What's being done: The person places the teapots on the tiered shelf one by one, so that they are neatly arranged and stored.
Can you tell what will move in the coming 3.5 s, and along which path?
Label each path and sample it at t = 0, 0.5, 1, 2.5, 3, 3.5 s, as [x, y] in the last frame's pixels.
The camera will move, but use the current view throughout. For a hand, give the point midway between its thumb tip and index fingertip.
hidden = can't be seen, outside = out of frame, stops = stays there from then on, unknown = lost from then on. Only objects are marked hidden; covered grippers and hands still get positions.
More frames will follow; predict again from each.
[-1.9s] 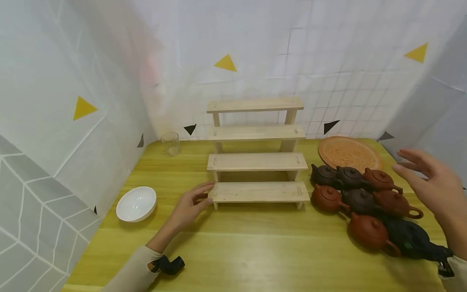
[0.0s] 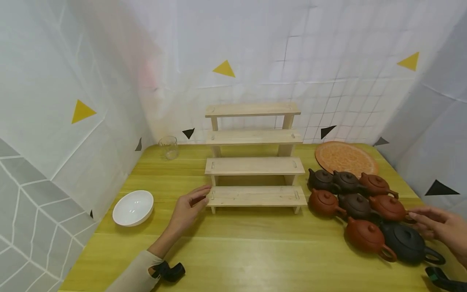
round red-brown clay teapot: [388, 208] [389, 208] hidden [371, 164] [351, 149] [328, 132]

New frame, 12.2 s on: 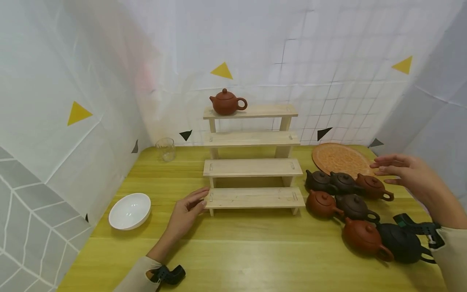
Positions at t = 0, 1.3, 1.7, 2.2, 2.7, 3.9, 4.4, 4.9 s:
squat red-brown clay teapot: [371, 187] [371, 187] [371, 187] [371, 187] [372, 188] [383, 181] [381, 173] [378, 167]
right hand: [378, 163] [393, 190] [395, 191] [395, 193] [394, 193] [407, 186] [406, 177] [404, 169]

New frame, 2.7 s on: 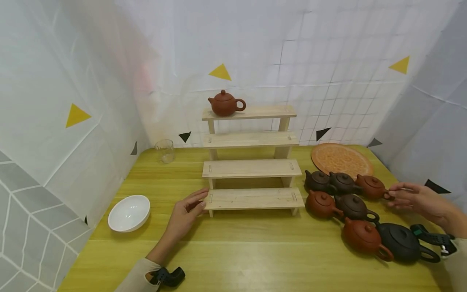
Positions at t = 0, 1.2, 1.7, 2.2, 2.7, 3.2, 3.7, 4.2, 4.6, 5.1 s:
squat red-brown clay teapot: [371, 187] [382, 181] [379, 173] [377, 167] [374, 157] [368, 146] [360, 136] [353, 133] [347, 128] [339, 117]
right hand: [394, 192] [406, 185] [405, 177] [402, 169] [400, 158] [394, 146] [387, 136] [380, 131] [373, 126] [365, 115]

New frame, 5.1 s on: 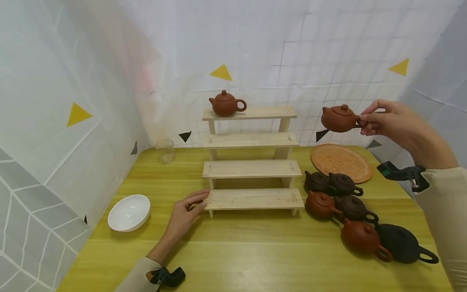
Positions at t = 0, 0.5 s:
squat red-brown clay teapot: [339, 118] [329, 111]
right hand: [365, 116] [355, 108]

